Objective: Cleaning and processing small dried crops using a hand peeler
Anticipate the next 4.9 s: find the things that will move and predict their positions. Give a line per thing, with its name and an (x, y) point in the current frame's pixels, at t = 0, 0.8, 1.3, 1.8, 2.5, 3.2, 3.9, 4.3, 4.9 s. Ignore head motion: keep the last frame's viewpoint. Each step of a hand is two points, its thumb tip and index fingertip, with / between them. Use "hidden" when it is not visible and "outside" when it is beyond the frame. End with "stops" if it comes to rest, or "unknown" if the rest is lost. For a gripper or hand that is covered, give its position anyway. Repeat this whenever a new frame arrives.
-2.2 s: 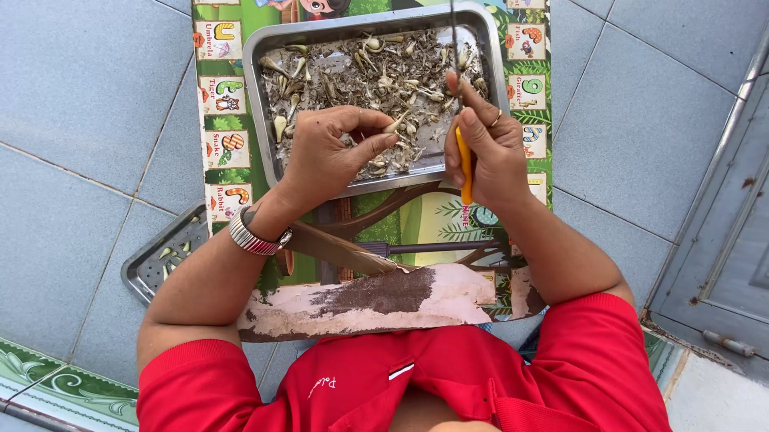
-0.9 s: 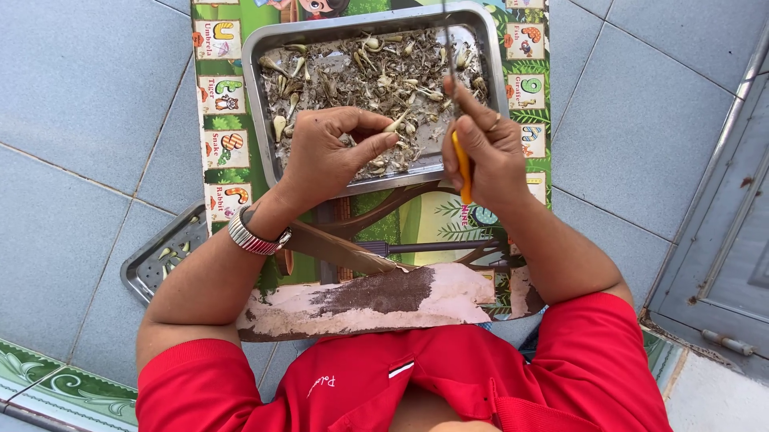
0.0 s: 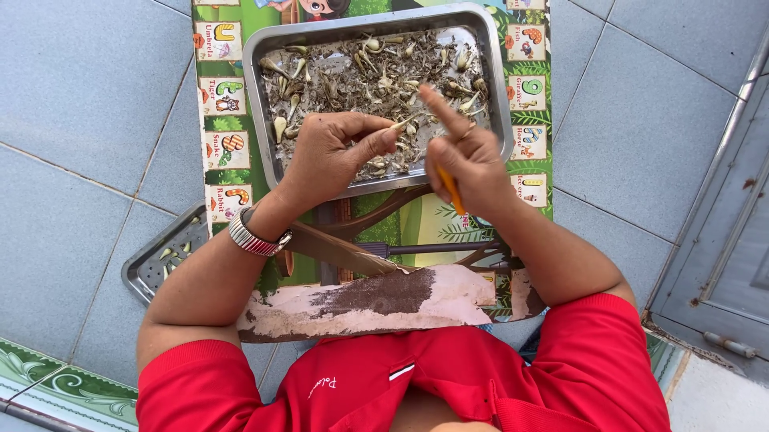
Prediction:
knife with orange handle: (430, 138) (450, 113) (413, 143) (457, 108) (408, 145) (451, 113) (413, 142) (411, 141) (442, 116)
left hand: (395, 130)/(399, 128) (391, 128)/(397, 127) (407, 148)/(399, 119) (400, 146)/(393, 144) (395, 138)/(390, 138) (394, 137)/(385, 133) stops
right hand: (435, 140)/(423, 93) (457, 125)/(442, 86) (423, 148)/(407, 115) (459, 117)/(450, 86) (413, 155)/(395, 121) (456, 120)/(440, 84) (421, 143)/(402, 115) (422, 143)/(402, 114) (453, 121)/(432, 90)

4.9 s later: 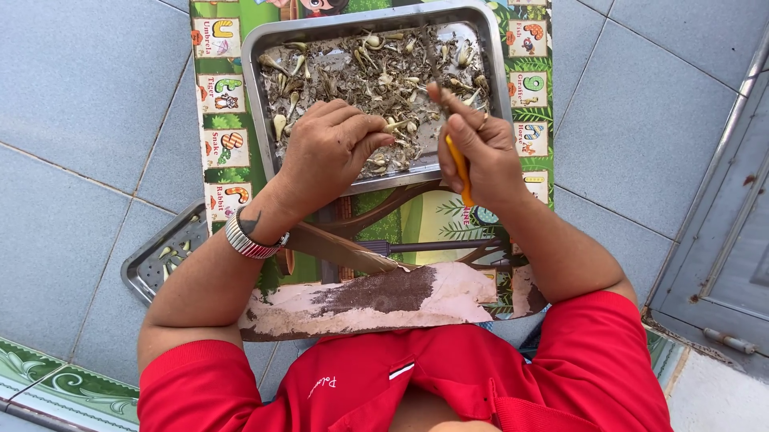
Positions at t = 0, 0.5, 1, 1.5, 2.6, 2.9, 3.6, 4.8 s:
knife with orange handle: (443, 115) (445, 115) (429, 138) (419, 141) (406, 142) (411, 143) (436, 127) (413, 146)
right hand: (454, 121)/(433, 89) (452, 126)/(438, 83) (436, 138)/(418, 100) (425, 149)/(412, 105) (418, 148)/(399, 114) (419, 150)/(405, 107) (440, 128)/(426, 94) (420, 148)/(401, 108)

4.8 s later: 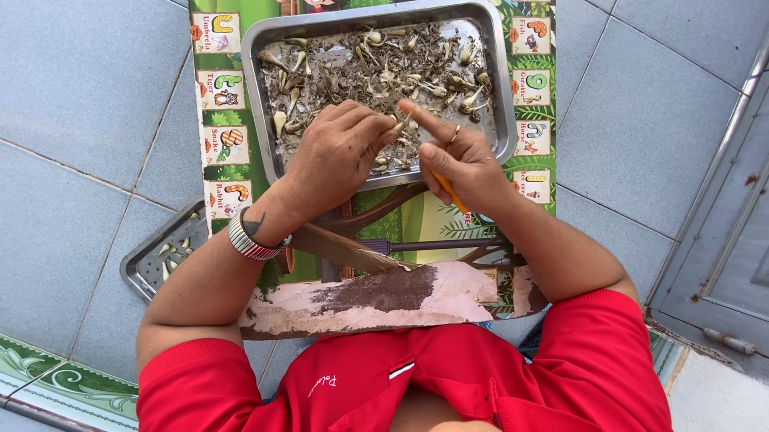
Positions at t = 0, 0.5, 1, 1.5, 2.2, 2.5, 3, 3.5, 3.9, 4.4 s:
knife with orange handle: (416, 145) (414, 140) (416, 140) (409, 145) (439, 130) (449, 113) (457, 107) (455, 107) (440, 125) (442, 126)
right hand: (422, 147)/(404, 106) (423, 145)/(406, 112) (425, 145)/(410, 111) (422, 155)/(402, 121) (445, 138)/(425, 95) (454, 120)/(437, 91) (467, 114)/(446, 76) (446, 133)/(426, 99) (451, 127)/(431, 93) (451, 127)/(432, 92)

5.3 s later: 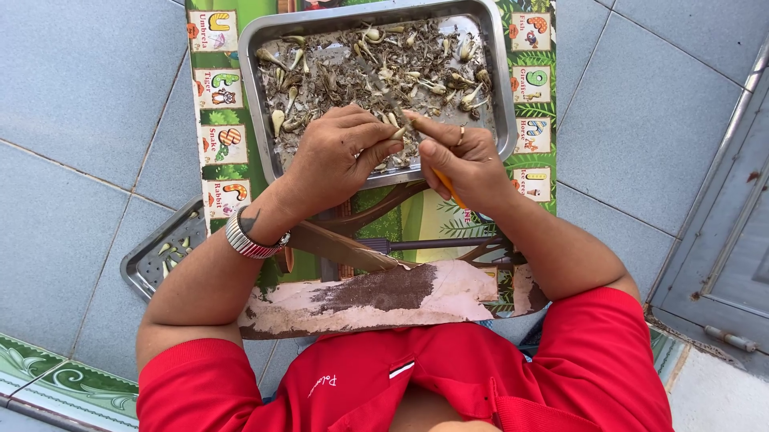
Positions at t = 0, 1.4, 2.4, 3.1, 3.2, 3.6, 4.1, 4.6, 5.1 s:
knife with orange handle: (415, 140) (406, 142) (409, 143) (436, 121) (428, 127) (438, 114) (433, 120) (428, 126) (437, 120)
left hand: (401, 141)/(399, 137) (399, 143)/(390, 136) (398, 138)/(392, 133) (390, 130)/(377, 137) (388, 129)/(377, 137) (387, 127)/(379, 137) (390, 128)/(382, 138) (387, 125)/(380, 137) (385, 123)/(378, 137)
right hand: (427, 144)/(410, 115) (418, 151)/(399, 120) (421, 153)/(403, 119) (445, 123)/(423, 91) (438, 129)/(417, 91) (436, 127)/(415, 93) (432, 132)/(411, 96) (437, 131)/(420, 93) (449, 121)/(430, 85)

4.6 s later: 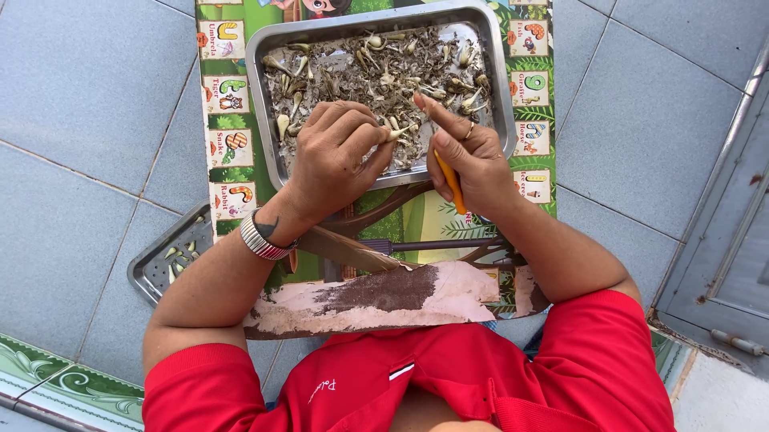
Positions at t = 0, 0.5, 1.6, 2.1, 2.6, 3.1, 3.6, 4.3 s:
knife with orange handle: (429, 130) (438, 124) (412, 142) (429, 139) (444, 126) (420, 142) (412, 153) (413, 149)
left hand: (390, 129)/(382, 141) (387, 127)/(381, 140) (390, 129)/(381, 141) (394, 132)/(382, 142) (398, 135)/(381, 139) (400, 138)/(385, 144) stops
right hand: (438, 134)/(421, 98) (450, 125)/(431, 90) (421, 150)/(405, 120) (435, 148)/(420, 100) (454, 130)/(436, 91) (427, 149)/(408, 108) (420, 160)/(404, 121) (421, 156)/(404, 123)

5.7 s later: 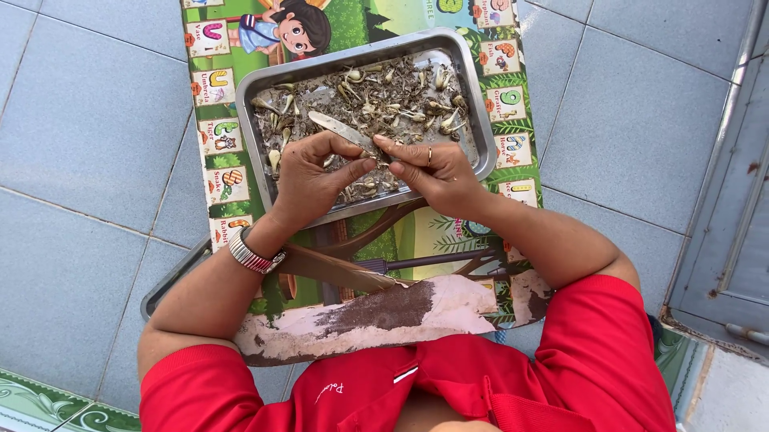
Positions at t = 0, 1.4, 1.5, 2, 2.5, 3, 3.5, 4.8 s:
knife with orange handle: (382, 156) (385, 178) (386, 174) (405, 150) (403, 156) (387, 180) (406, 144) (398, 160)
right hand: (395, 158)/(379, 133) (395, 178)/(367, 146) (399, 173)/(371, 144) (415, 150)/(391, 123) (413, 159)/(386, 127) (397, 177)/(373, 147) (417, 148)/(395, 116) (402, 155)/(378, 129)

